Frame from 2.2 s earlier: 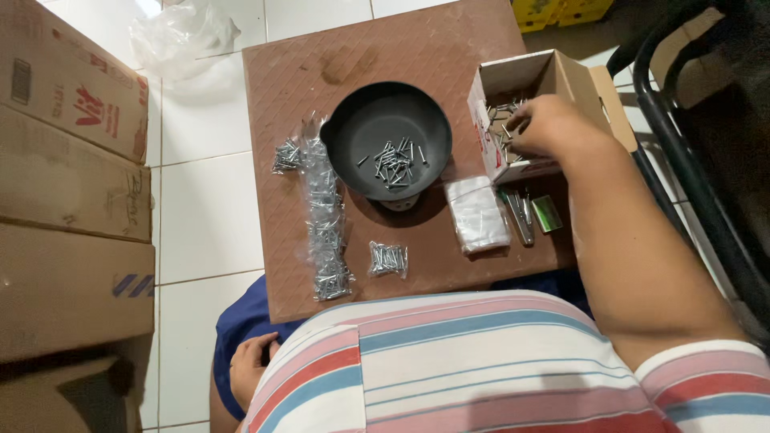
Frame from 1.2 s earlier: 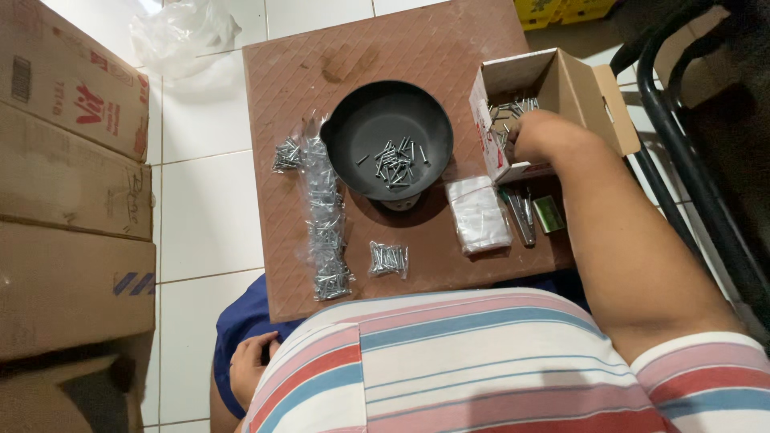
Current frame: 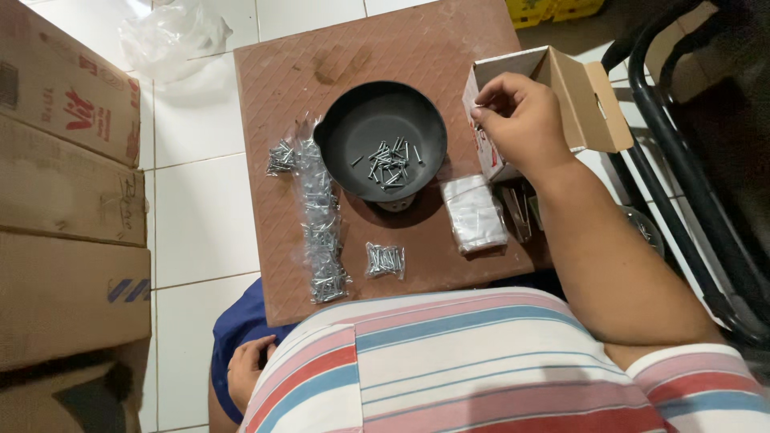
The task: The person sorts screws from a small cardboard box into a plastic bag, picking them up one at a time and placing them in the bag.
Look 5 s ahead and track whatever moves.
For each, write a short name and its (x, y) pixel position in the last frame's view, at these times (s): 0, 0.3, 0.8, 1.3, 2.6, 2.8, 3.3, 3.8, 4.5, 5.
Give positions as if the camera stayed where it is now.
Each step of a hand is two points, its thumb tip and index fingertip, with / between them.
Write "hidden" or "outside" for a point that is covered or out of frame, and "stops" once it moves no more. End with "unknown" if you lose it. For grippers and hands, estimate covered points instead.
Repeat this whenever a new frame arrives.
small clear plastic bag: hidden hidden hidden hidden (423, 253) (410, 255) (407, 192) (397, 189) (394, 202) (401, 210)
left hand: (272, 349)/(274, 338) (272, 348)/(273, 338) (272, 349)/(274, 339) (272, 349)/(274, 339) (356, 290)/(373, 279) (415, 244)/(420, 247) (408, 198)/(414, 176) (384, 184)/(390, 192) (395, 205)/(382, 198) (387, 224)/(382, 220)
right hand: (474, 110)/(477, 105) (474, 114)/(477, 109) (449, 127)/(451, 122) (474, 158)/(469, 153) (438, 267)/(440, 262) (423, 282)/(427, 279) (424, 174)/(409, 140) (400, 160)/(397, 169) (409, 212)/(404, 212) (428, 201)/(412, 201)

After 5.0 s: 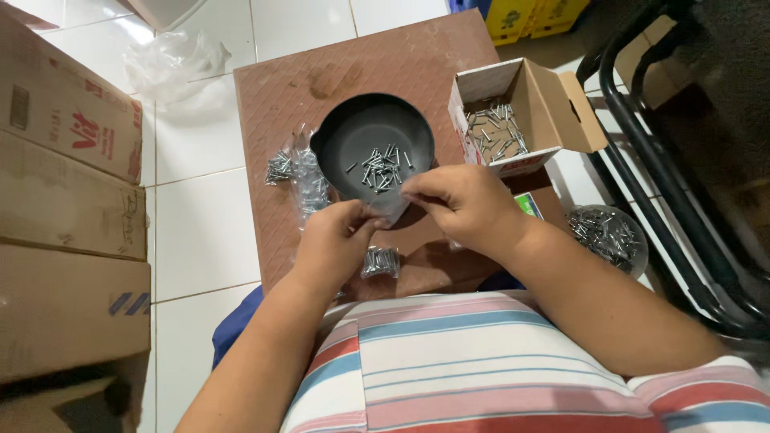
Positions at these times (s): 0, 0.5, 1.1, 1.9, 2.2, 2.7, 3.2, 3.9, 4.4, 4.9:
small clear plastic bag: (391, 207) (391, 224) (361, 210) (356, 169) (364, 173) (372, 166) (374, 168) (353, 163) (362, 166) (365, 165)
left hand: (380, 223)/(375, 219) (373, 218)/(386, 200) (352, 210)/(359, 206) (345, 164)/(351, 157) (348, 167)/(358, 156) (365, 164)/(373, 149) (374, 159)/(373, 143) (340, 158)/(348, 135) (350, 163)/(356, 150) (357, 166)/(359, 144)
right hand: (415, 196)/(400, 196) (408, 235)/(404, 237) (368, 228)/(375, 226) (385, 186)/(377, 173) (391, 177)/(381, 172) (381, 149)/(374, 132) (392, 157)/(376, 153) (394, 166)/(379, 157) (390, 179)/(385, 173) (384, 141)/(375, 131)

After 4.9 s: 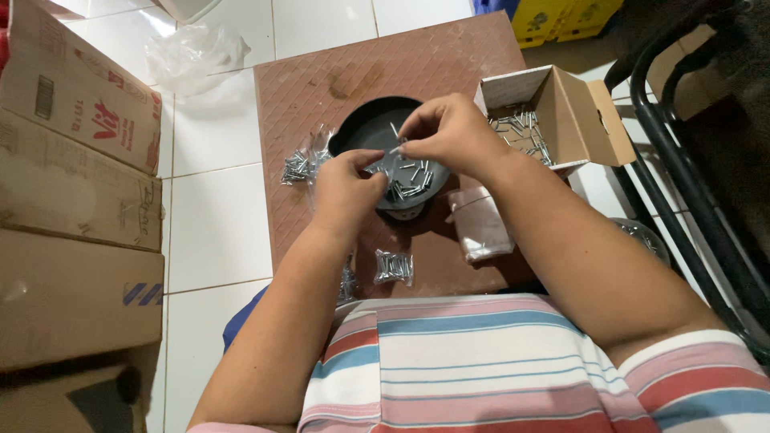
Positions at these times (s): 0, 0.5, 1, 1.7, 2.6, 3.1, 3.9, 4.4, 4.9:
small clear plastic bag: (384, 172) (380, 174) (380, 170) (361, 171) (377, 180) (377, 173) (365, 164) (348, 156) (384, 175)
left hand: (376, 172)/(378, 150) (378, 171)/(377, 146) (372, 174)/(375, 150) (362, 182)/(355, 152) (374, 183)/(368, 157) (380, 174)/(372, 152) (360, 169)/(351, 143) (347, 168)/(338, 140) (379, 183)/(374, 155)
right hand: (405, 149)/(396, 138) (393, 168)/(380, 159) (386, 147)/(376, 141) (405, 190)/(402, 186) (403, 171)/(399, 162) (378, 158)/(372, 152) (393, 136)/(380, 131) (396, 181)/(387, 181) (413, 178)/(413, 175)

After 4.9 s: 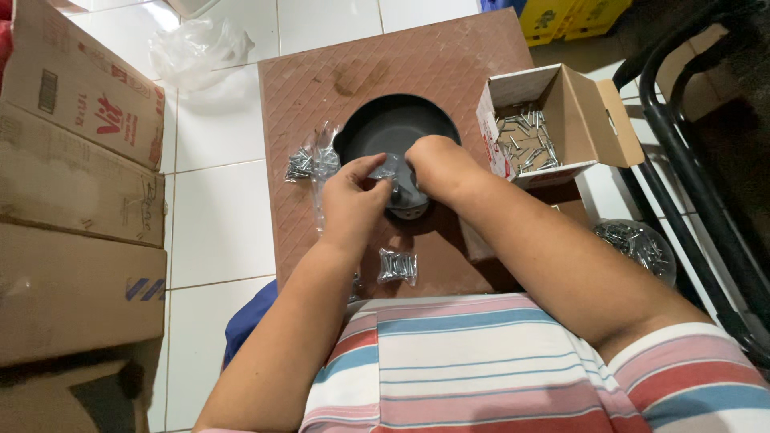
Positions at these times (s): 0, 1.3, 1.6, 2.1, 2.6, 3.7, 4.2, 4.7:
left hand: (385, 183)/(381, 154) (398, 176)/(388, 151) (400, 178)/(395, 151) (399, 177)/(399, 154) (381, 180)/(377, 154) (386, 184)/(384, 155) (393, 184)/(388, 157) (393, 183)/(387, 156)
right hand: (419, 178)/(419, 174) (411, 168)/(401, 162) (411, 164)/(396, 154) (402, 161)/(394, 156) (431, 183)/(421, 176) (423, 183)/(420, 184) (415, 150)/(403, 151) (401, 165)/(388, 157)

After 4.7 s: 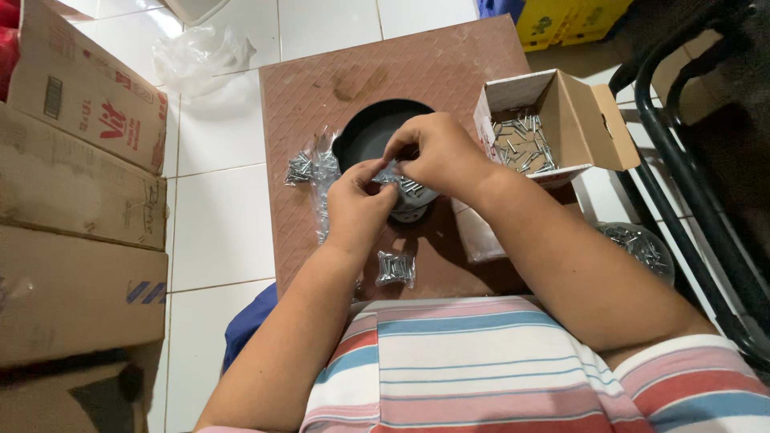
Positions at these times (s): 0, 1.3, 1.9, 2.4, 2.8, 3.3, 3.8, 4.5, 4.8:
small clear plastic bag: (389, 179) (374, 175) (376, 175) (384, 178) (386, 176) (390, 182) (403, 195) (296, 189) (301, 180)
left hand: (391, 186)/(384, 160) (372, 181)/(365, 154) (375, 183)/(366, 156) (382, 181)/(372, 153) (385, 180)/(380, 150) (384, 181)/(376, 153) (423, 208)/(410, 181) (296, 181)/(292, 185) (300, 172)/(290, 172)
right hand: (398, 168)/(386, 161) (417, 177)/(414, 179) (411, 177)/(413, 175) (378, 156)/(372, 149) (387, 168)/(378, 159) (406, 193)/(394, 175) (410, 187)/(414, 186) (437, 165)/(440, 155) (442, 166)/(444, 160)

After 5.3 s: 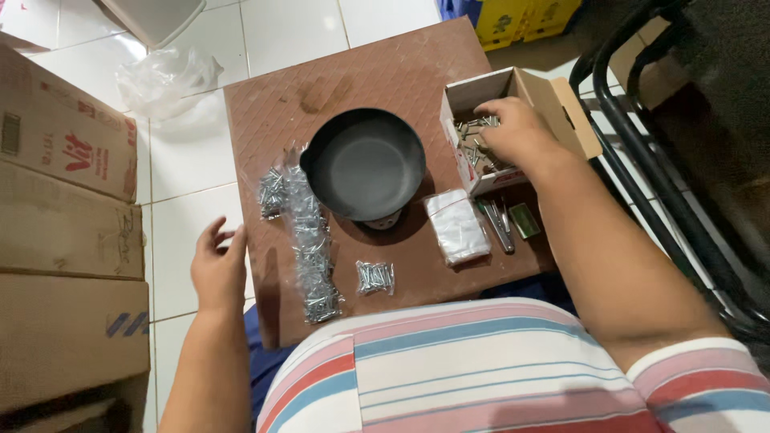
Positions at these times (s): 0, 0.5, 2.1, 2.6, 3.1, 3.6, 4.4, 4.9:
handful of silver screws: hidden hidden hidden hidden hidden (485, 140) (462, 143) (359, 170)
left hand: (246, 228)/(223, 223) (246, 392)/(239, 382) unknown
right hand: (483, 131)/(478, 113) (460, 144)/(453, 120) (488, 177)/(479, 168) (492, 168)/(485, 166) (483, 166)/(477, 156) (497, 161)/(488, 159) (472, 136)/(462, 139) (372, 182)/(364, 183)

